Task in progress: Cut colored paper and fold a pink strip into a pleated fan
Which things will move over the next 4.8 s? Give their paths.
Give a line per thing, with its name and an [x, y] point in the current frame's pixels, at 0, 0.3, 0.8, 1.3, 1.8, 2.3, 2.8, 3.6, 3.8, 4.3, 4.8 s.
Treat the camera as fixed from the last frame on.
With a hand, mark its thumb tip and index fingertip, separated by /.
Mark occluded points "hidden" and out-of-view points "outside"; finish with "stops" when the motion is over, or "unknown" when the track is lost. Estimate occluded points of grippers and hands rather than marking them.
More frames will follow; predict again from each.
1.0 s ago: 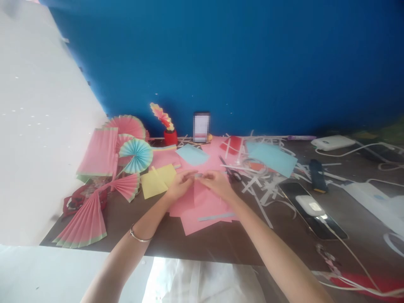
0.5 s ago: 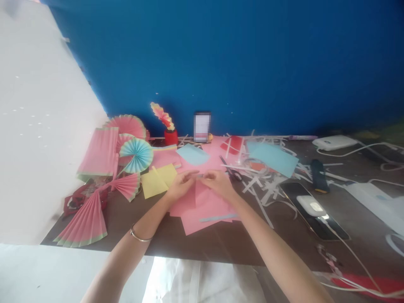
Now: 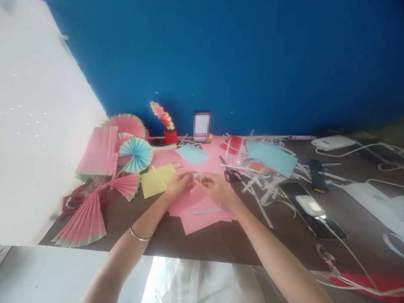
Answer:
right hand: [197, 181]/[202, 187] [199, 181]/[205, 186] [200, 180]/[206, 185] [200, 180]/[207, 185] [200, 180]/[207, 186] [203, 179]/[201, 182] [204, 178]/[202, 181] [203, 178]/[202, 180] [202, 178]/[200, 180] [200, 180]/[198, 183] [206, 175]/[206, 180]

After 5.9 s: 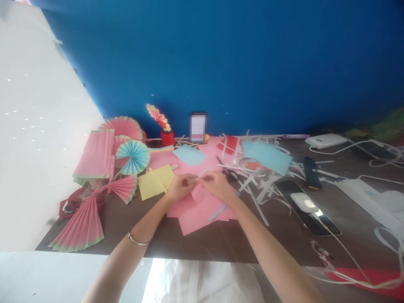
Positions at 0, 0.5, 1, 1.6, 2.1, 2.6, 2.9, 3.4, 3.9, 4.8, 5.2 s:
left hand: [196, 182]/[199, 178] [192, 187]/[202, 181] [193, 184]/[197, 178] [197, 182]/[200, 176] [194, 179]/[195, 169] [195, 179]/[196, 171] [195, 179]/[196, 172] [196, 179]/[195, 173] [197, 183]/[197, 173] [197, 183]/[196, 176] [197, 183]/[196, 177]
right hand: [199, 178]/[200, 183] [198, 184]/[197, 188] [196, 186]/[202, 194] [206, 177]/[206, 180] [206, 175]/[207, 180] [205, 175]/[206, 180] [204, 176]/[205, 181] [204, 177]/[202, 181] [200, 180]/[199, 184] [208, 177]/[207, 179] [208, 175]/[208, 179]

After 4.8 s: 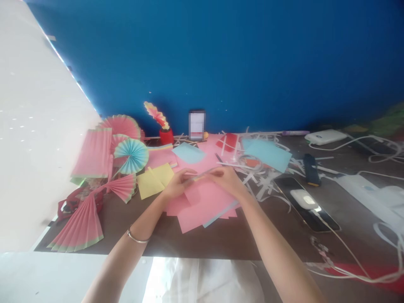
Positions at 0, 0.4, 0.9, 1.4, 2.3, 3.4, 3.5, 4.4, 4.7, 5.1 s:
pink paper sheet with blue edges: [207, 198] [208, 199] [208, 200] [206, 200] [206, 202] [205, 207] [205, 207] [203, 213] [203, 207] [207, 206]
yellow paper strip: [198, 178] [199, 178] [197, 181] [198, 180] [198, 180] [192, 187] [192, 186] [185, 198] [186, 193] [189, 196]
left hand: [196, 181]/[196, 174] [197, 181]/[196, 175] [196, 184]/[196, 176] [199, 182]/[198, 177] [199, 183]/[199, 179] [200, 183]/[201, 182] [200, 183]/[201, 183] [196, 176]/[194, 185] [193, 173]/[194, 183] [199, 185]/[202, 175]
right hand: [207, 175]/[206, 177] [207, 173]/[207, 177] [205, 174]/[205, 177] [205, 176]/[203, 176] [208, 172]/[209, 174] [204, 175]/[205, 176] [204, 176]/[205, 176] [198, 183]/[197, 185] [198, 181]/[197, 182] [201, 177]/[199, 178]

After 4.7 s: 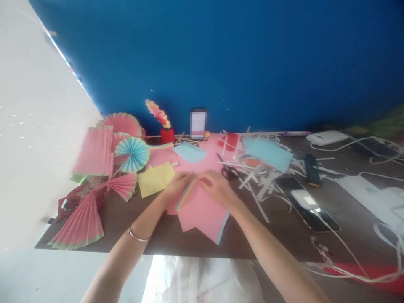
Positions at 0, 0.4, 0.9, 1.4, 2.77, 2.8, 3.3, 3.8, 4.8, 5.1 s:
pink paper sheet with blue edges: [205, 206] [208, 205] [208, 205] [208, 209] [204, 212] [204, 211] [206, 192] [204, 163] [205, 175] [205, 175]
yellow paper strip: [187, 192] [190, 195] [190, 196] [189, 198] [188, 193] [188, 193] [198, 172] [212, 148] [208, 161] [208, 161]
yellow paper strip: [158, 176] [158, 176] [158, 176] [158, 176] [158, 176] [158, 176] hidden hidden hidden [162, 164]
left hand: [194, 172]/[195, 182] [200, 184]/[203, 174] [200, 184]/[203, 174] [201, 186]/[206, 179] [197, 181]/[197, 169] [196, 179]/[196, 168] [179, 165]/[187, 167] [147, 161]/[150, 158] [145, 162]/[147, 158] [158, 160]/[158, 158]
right hand: [199, 180]/[198, 181] [202, 176]/[201, 177] [201, 177]/[201, 172] [199, 179]/[205, 159] [202, 176]/[201, 177] [203, 175]/[202, 176] [217, 163]/[218, 160] [211, 168]/[222, 150] [163, 186]/[163, 186] [197, 168]/[192, 167]

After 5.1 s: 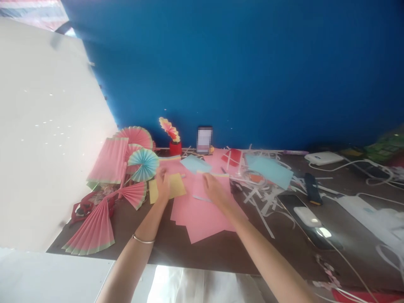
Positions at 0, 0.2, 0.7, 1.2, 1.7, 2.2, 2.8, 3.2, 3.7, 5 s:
yellow paper strip: [172, 175] [197, 186] [207, 180] [206, 175] [195, 181] [212, 181] [207, 177] [202, 189] [201, 190] [193, 193]
left hand: [167, 171]/[167, 169] [189, 178]/[189, 176] [194, 182]/[195, 181] [191, 180]/[191, 178] [191, 179]/[183, 171] [204, 192]/[204, 194] [200, 189]/[201, 191] [198, 192]/[202, 192] [199, 193]/[203, 194] [191, 191]/[189, 197]
right hand: [204, 181]/[198, 179] [213, 184]/[206, 183] [219, 182]/[215, 180] [222, 180]/[218, 178] [208, 190]/[203, 189] [206, 188]/[206, 189] [208, 187]/[207, 186] [207, 191]/[202, 195] [206, 193]/[201, 195] [218, 186]/[218, 173]

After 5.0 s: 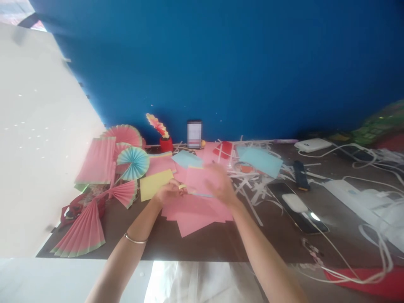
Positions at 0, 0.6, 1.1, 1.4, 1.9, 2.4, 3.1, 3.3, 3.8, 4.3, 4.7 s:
pink paper sheet with blue edges: [201, 182] [201, 182] [201, 182] [200, 182] [201, 175] [199, 179] [194, 200] [196, 207] [202, 196] [200, 191] [203, 203]
yellow paper strip: [203, 167] [203, 167] [203, 167] [204, 168] [212, 161] [208, 169] [210, 207] [210, 216] [214, 209] [199, 206] [203, 217]
yellow paper strip: [181, 188] [187, 190] [204, 202] [210, 180] [211, 193] [210, 192] [215, 190] [212, 195] [218, 182] [218, 187] [199, 196]
left hand: [179, 186]/[179, 192] [181, 186]/[186, 190] [181, 181]/[181, 191] [192, 190]/[183, 190] [184, 175]/[185, 177] [184, 176]/[182, 173] [183, 177]/[184, 174] [187, 181]/[188, 175] [188, 184]/[187, 177] unknown
right hand: [207, 179]/[206, 166] [190, 188]/[190, 191] [202, 181]/[204, 182] [209, 174]/[212, 176] [205, 176]/[207, 177] [203, 179]/[207, 179] [203, 180]/[205, 179] [199, 185]/[200, 185] [211, 173]/[212, 176] [210, 173]/[211, 174] [196, 184]/[198, 187]

